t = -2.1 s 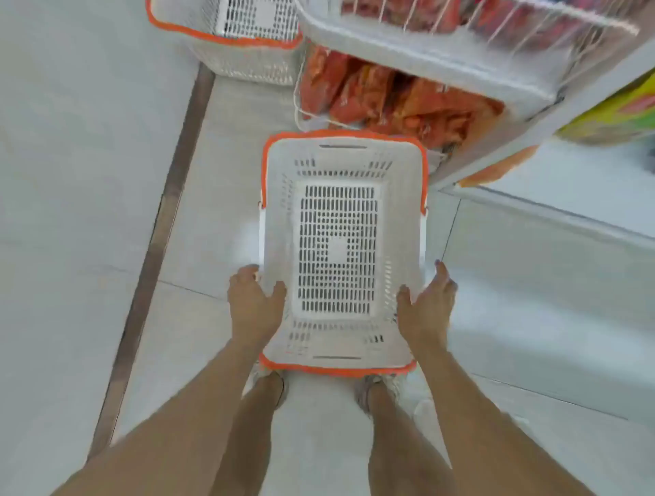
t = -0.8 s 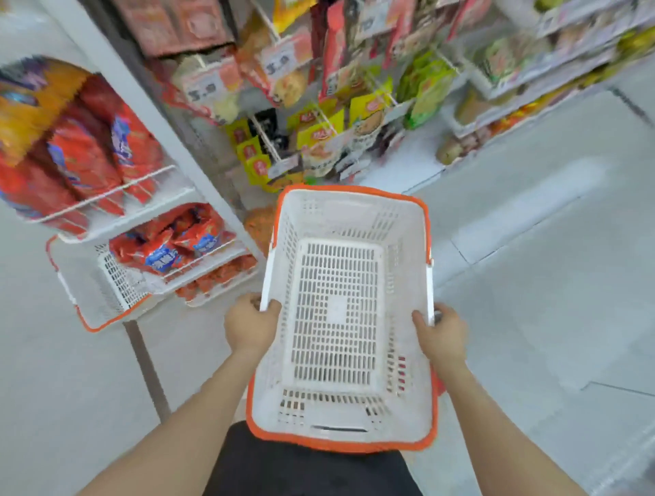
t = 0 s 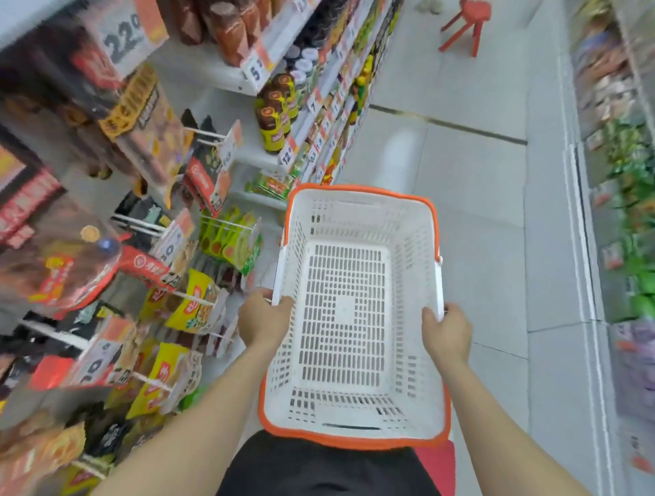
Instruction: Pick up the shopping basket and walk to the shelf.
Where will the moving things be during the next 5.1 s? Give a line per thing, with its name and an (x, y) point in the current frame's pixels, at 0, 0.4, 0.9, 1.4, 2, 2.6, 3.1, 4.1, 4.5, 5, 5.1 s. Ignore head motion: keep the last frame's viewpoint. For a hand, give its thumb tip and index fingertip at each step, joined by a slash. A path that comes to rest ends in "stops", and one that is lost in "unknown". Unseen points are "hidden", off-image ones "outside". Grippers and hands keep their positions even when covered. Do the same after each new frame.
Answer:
white shopping basket with orange handles: (351, 313) (403, 200) (452, 91) (487, 18) outside outside outside outside (520, 8) outside outside
left hand: (287, 296)/(279, 299) (351, 176)/(345, 184) (410, 70)/(402, 78) (452, 3)/(446, 6) outside outside outside outside (500, 8)/(501, 4) outside outside
right hand: (431, 311)/(434, 316) (467, 209)/(468, 213) (501, 105)/(502, 111) (528, 35)/(529, 40) outside outside outside (546, 0)/(549, 1) (535, 20)/(540, 17) outside outside

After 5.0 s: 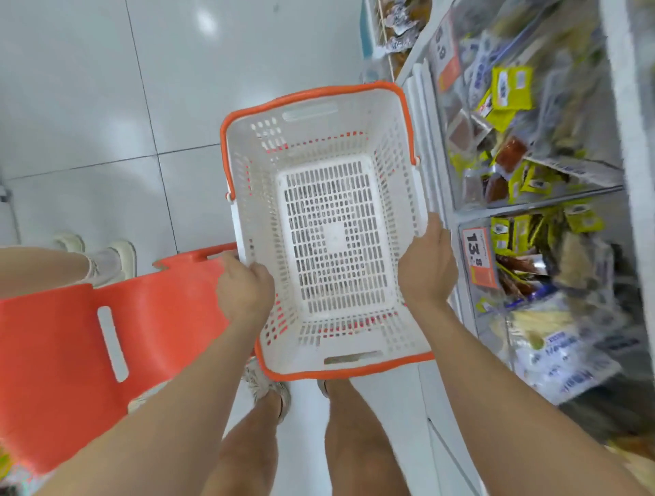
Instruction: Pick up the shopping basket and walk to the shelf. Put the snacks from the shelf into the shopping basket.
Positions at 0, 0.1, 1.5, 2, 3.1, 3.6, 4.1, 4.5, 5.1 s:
white shopping basket with orange handles: (333, 234) (335, 249) (365, 455) (360, 390) (386, 394) stops
left hand: (250, 268)/(240, 263) (245, 276)/(231, 272) (307, 463)/(302, 464) (320, 423)/(300, 405) unknown
right hand: (423, 245)/(435, 215) (437, 255)/(456, 233) (419, 456)/(443, 430) (413, 411)/(434, 385) outside outside (494, 206)/(470, 216) (445, 237)/(445, 237) (440, 232)/(439, 233)

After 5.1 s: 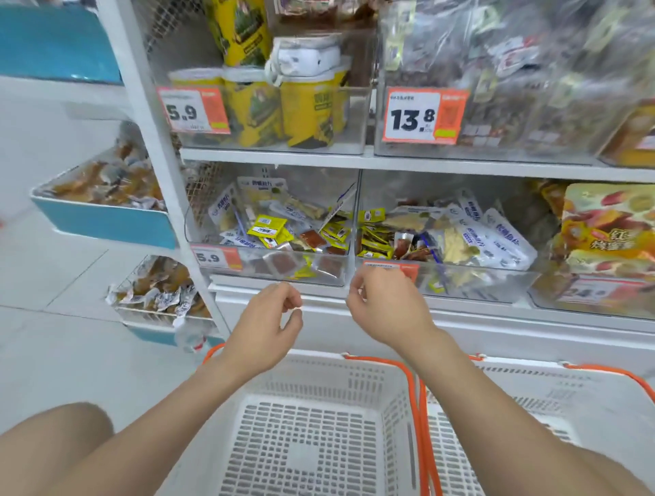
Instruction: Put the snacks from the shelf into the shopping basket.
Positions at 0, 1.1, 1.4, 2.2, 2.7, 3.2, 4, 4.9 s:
clear plastic snack bin: (276, 227) (270, 230) (271, 227) (260, 243) (262, 249) stops
bunch of clear and yellow snack packets: hidden hidden hidden (263, 238) (279, 238) (275, 252) (256, 213) (278, 431)
left hand: (296, 313)/(300, 309) (239, 253)/(239, 244) (243, 247)/(241, 246) (230, 267)/(229, 265) (255, 249)/(232, 228) (256, 259)/(248, 229) (218, 222)/(176, 181) (245, 300)/(245, 302)
right hand: (354, 289)/(356, 292) (290, 242)/(292, 238) (291, 255)/(292, 255) (289, 277)/(287, 276) (307, 232)/(336, 221) (280, 246)/(277, 215) (267, 202)/(265, 179) (300, 308)/(291, 300)

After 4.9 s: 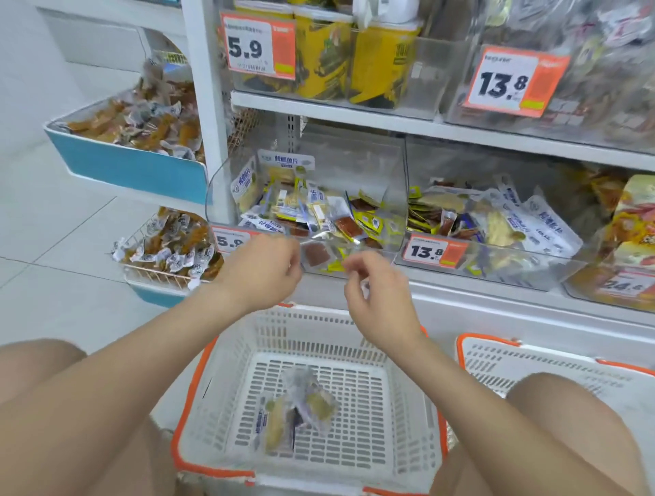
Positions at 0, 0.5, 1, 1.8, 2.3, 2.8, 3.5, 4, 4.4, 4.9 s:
bunch of fish snack and small sachets: hidden (322, 224) (321, 237) (333, 183) (321, 316) (329, 404) stops
bunch of purple-edged pouches and yellow sachets: hidden hidden hidden hidden hidden hidden (308, 198) (299, 201) (309, 189) (335, 165)
left hand: (295, 262)/(293, 265) (316, 228)/(292, 233) (313, 241)/(294, 233) (339, 186)/(313, 122) (298, 319)/(291, 307) (292, 202)/(290, 210) (289, 208)/(290, 186) (297, 242)/(296, 196) (300, 194)/(286, 156) (316, 163)/(276, 139)
right hand: (355, 275)/(345, 267) (315, 241)/(339, 201) (318, 254)/(323, 204) (340, 186)/(342, 171) (331, 360)/(333, 325) (337, 243)/(327, 243) (289, 237)/(304, 196) (330, 206)/(304, 194) (337, 184)/(330, 172) (355, 201)/(358, 201)

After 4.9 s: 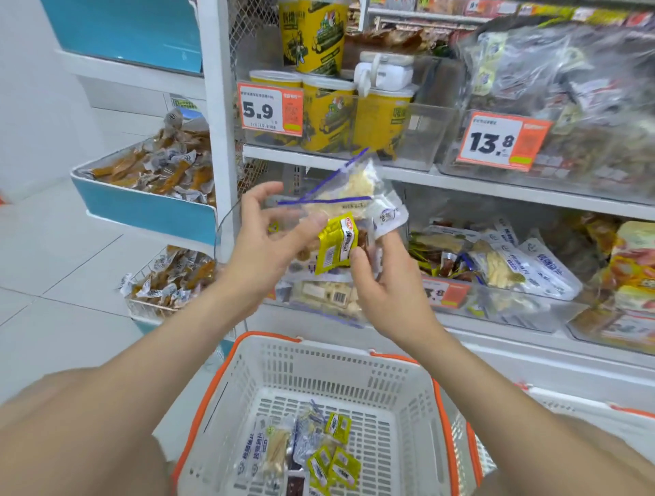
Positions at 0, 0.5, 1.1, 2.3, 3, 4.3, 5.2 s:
bunch of purple-edged pouches and yellow sachets: (338, 217) (335, 409) (347, 408) stops
bunch of white fish snack pouches and sachets: hidden hidden (317, 276) (325, 224) (328, 349) (296, 436) (296, 436)
left hand: (320, 215)/(283, 190) (304, 369)/(284, 375) (290, 261)/(275, 264) (299, 202)/(306, 202) (290, 383)/(289, 376) (287, 235)/(290, 225) (308, 264)/(308, 234)
right hand: (356, 249)/(359, 249) (349, 400)/(345, 383) (344, 271)/(345, 258) (335, 244)/(336, 235) (335, 390)/(336, 379) (338, 250)/(340, 225) (307, 278)/(315, 229)

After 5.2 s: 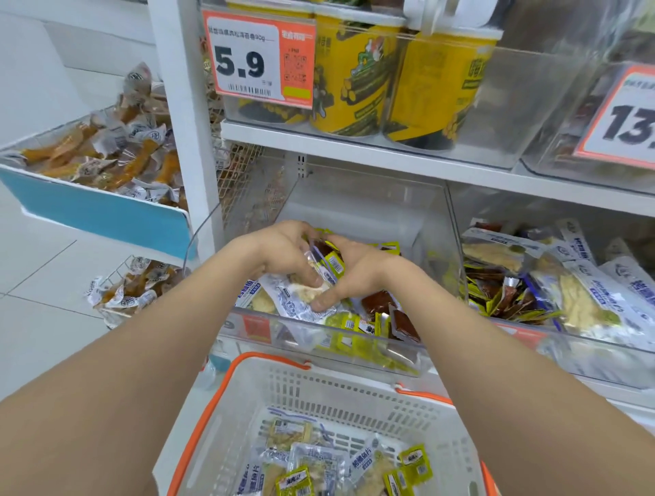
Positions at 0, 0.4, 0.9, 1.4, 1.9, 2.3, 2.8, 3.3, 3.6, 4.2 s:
clear snack pouch with yellow sachets: (312, 278) (336, 253) (345, 312) (360, 485) stops
white fish snack pouch with sachets: hidden hidden hidden hidden hidden (309, 299) (307, 291) (324, 280) (328, 257) (370, 440)
left hand: (317, 287)/(316, 241) (339, 259)/(327, 219) (333, 384)/(329, 358) (299, 340)/(282, 348) (289, 300)/(274, 296) (300, 307)/(276, 283) (319, 295)/(308, 289) (315, 293)/(315, 285) (321, 281)/(306, 232) (285, 463)/(295, 423)
right hand: (315, 309)/(326, 234) (335, 279)/(334, 258) (369, 445)/(362, 397) (389, 424)/(358, 421) (353, 320)/(361, 283) (325, 350)/(337, 276) (301, 296)/(350, 269) (336, 306)/(357, 262) (351, 287)/(342, 264) (409, 470)/(402, 444)

